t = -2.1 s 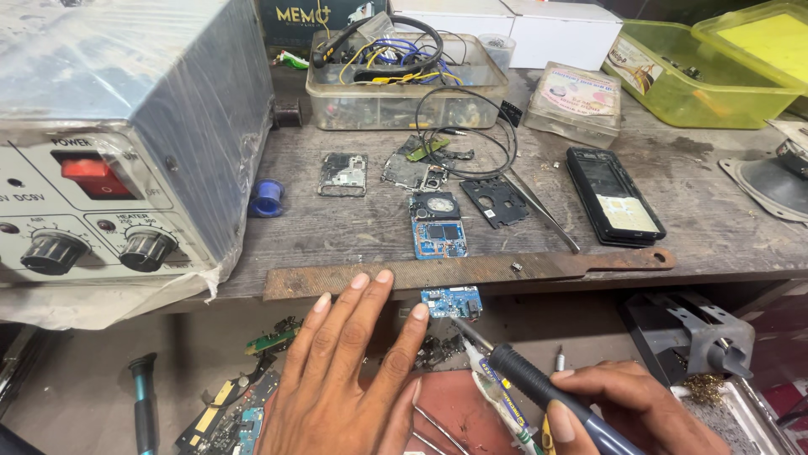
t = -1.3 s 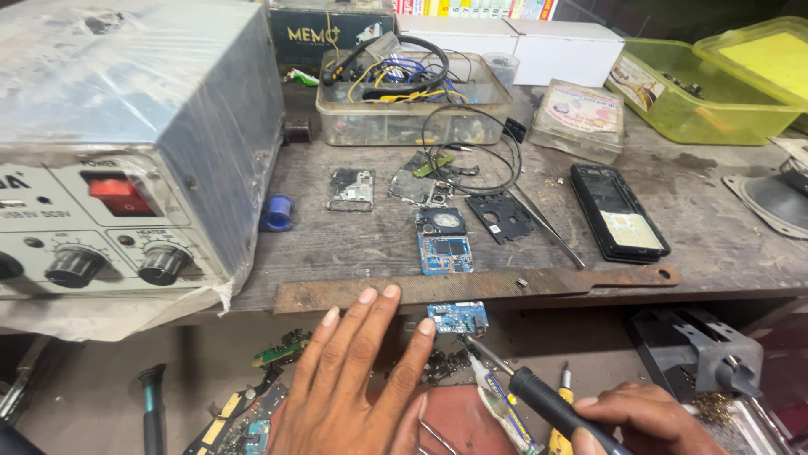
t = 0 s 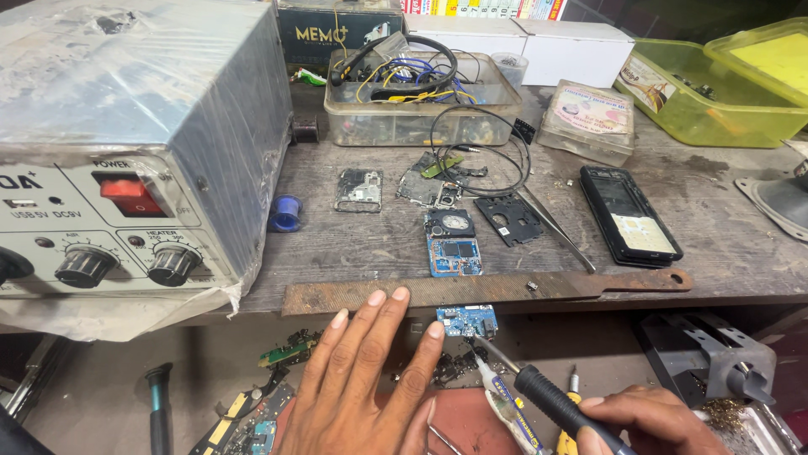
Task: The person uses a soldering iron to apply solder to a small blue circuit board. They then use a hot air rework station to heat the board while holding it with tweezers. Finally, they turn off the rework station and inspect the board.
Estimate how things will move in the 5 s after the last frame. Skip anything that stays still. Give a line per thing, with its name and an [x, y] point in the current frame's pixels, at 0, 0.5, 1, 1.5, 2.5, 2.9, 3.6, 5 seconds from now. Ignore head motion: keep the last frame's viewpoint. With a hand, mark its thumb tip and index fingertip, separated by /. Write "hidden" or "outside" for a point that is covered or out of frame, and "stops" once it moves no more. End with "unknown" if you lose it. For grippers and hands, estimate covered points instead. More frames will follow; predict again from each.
right hand: [592, 430]/[593, 408] [595, 442]/[597, 418] [593, 448]/[591, 421] [592, 446]/[591, 420] [596, 438]/[599, 414] [589, 427]/[596, 406] [583, 433]/[592, 413] [577, 443]/[584, 417]

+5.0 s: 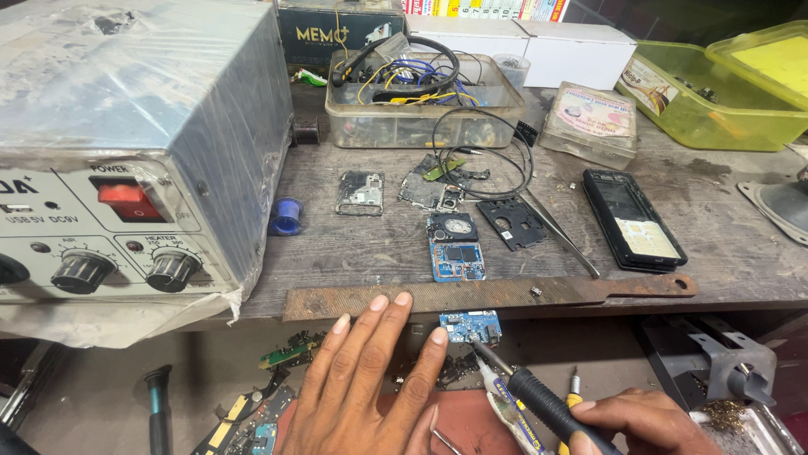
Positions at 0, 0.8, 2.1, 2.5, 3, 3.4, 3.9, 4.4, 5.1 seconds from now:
soldering iron with black and blue handle: [554, 412] [561, 415] [568, 416] [617, 417] [652, 434] outside [655, 454] outside [673, 424]
left hand: [439, 412]/[439, 337] [439, 413]/[441, 337] [433, 413]/[436, 334] [409, 408]/[435, 367] [427, 414]/[413, 404] [425, 425]/[392, 434] [430, 445]/[435, 418] [456, 439]/[426, 434] [491, 309]/[513, 286]
right hand: [579, 439]/[585, 413] [609, 444]/[594, 413] [599, 436]/[601, 412] [657, 432]/[680, 408] [694, 447]/[702, 424] outside/[721, 452] outside/[692, 448] outside/[667, 439] [754, 433]/[669, 406]

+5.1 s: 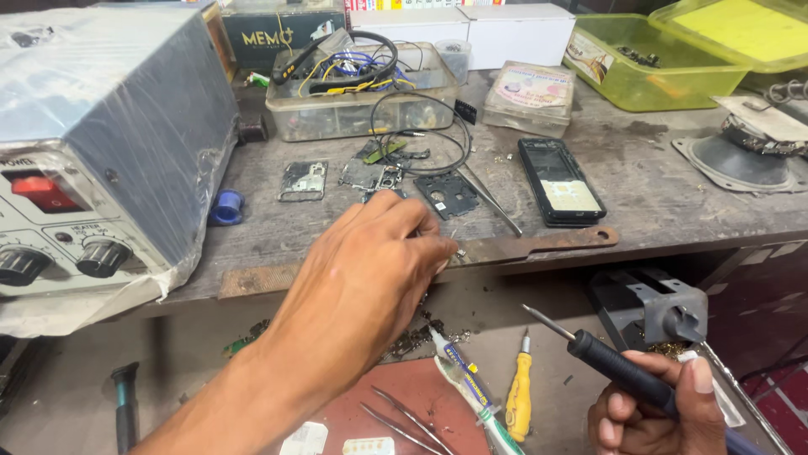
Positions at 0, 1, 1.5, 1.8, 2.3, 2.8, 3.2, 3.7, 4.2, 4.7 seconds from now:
soldering iron with black and blue handle: [635, 379] [645, 370] [649, 369] [649, 365] [644, 360] [619, 364] [617, 391] [618, 397] [611, 387] [596, 403]
tiny silver metal connector: [460, 253] [458, 245] [457, 245] [458, 246] [461, 245] [452, 299] [451, 344] [448, 357] [439, 350] [440, 348]
left hand: [430, 276]/[449, 252] [452, 247]/[445, 243] [437, 241]/[448, 205] [443, 248]/[465, 203] [444, 246]/[457, 216] [428, 309]/[445, 287] [428, 363]/[436, 336] [425, 374]/[406, 336] [408, 361]/[353, 316] [414, 361]/[348, 318]
right hand: [708, 379]/[631, 362] [716, 368]/[641, 353] [721, 367]/[646, 352] [721, 358]/[646, 347] [714, 357]/[638, 339] [645, 374]/[627, 331] [630, 405]/[626, 363] [623, 408]/[618, 362] [621, 394]/[614, 352] [612, 428]/[606, 378]

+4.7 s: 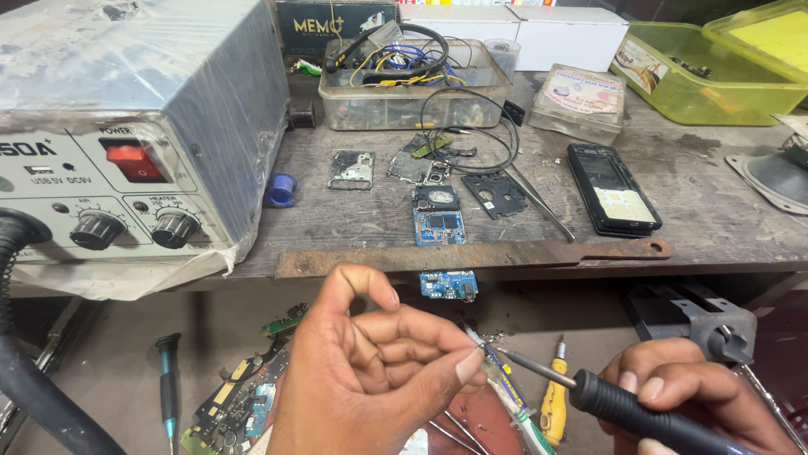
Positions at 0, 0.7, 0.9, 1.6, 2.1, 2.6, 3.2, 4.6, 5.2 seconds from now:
soldering iron with black and blue handle: [634, 416] [614, 416] [610, 416] [614, 412] [608, 417] [608, 417] [610, 417] [631, 398] [635, 370]
tiny silver metal connector: [485, 346] [478, 343] [477, 346] [478, 345] [479, 349] [478, 348] [479, 348] [464, 339] [464, 344]
left hand: [458, 357]/[393, 308] [452, 354]/[385, 310] [450, 352]/[383, 311] [442, 351]/[385, 311] [441, 350]/[393, 311] [439, 348]/[396, 314] [441, 348]/[398, 313] [435, 344]/[387, 313] [436, 351]/[388, 318]
right hand: [649, 443]/[646, 392] [627, 435]/[624, 393] [621, 435]/[625, 397] [627, 430]/[627, 394] [638, 432]/[627, 403] [643, 425]/[628, 401] [653, 424]/[634, 404] [637, 413]/[637, 367] [644, 376]/[624, 340]

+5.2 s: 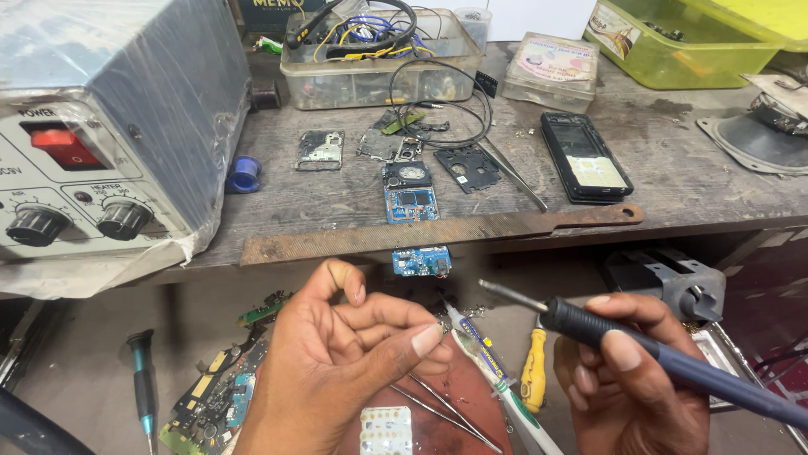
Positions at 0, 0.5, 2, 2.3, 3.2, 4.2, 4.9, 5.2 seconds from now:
soldering iron with black and blue handle: [614, 339] [622, 327] [586, 365] [586, 367] [582, 368] stops
right hand: [623, 345]/[603, 310] [628, 322]/[592, 314] [596, 376]/[580, 338] [599, 379]/[583, 340] [587, 378]/[577, 342] [587, 379]/[581, 342] [578, 382]/[585, 349] [573, 382]/[586, 356]

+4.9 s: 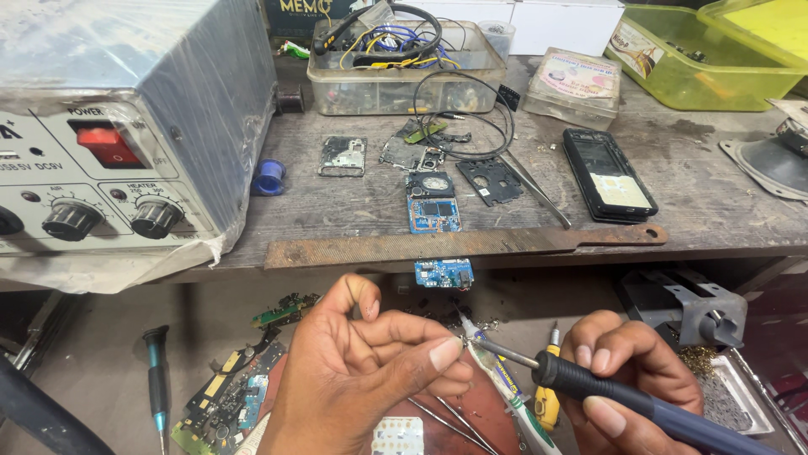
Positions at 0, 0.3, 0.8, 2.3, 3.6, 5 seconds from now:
soldering iron with black and blue handle: [596, 388] [596, 389] [596, 390] [604, 375] [636, 368] [618, 378]
tiny silver metal connector: [463, 340] [463, 340] [463, 340] [457, 335] [534, 352] [536, 351]
left hand: [433, 340]/[376, 314] [432, 340]/[378, 316] [431, 341]/[377, 313] [433, 346]/[373, 311] [516, 362]/[516, 342] [524, 369]/[529, 346]
right hand: [594, 400]/[602, 367] [589, 400]/[602, 374] [590, 403]/[607, 372] [622, 389]/[608, 353] [670, 369]/[610, 345] [649, 379]/[598, 332]

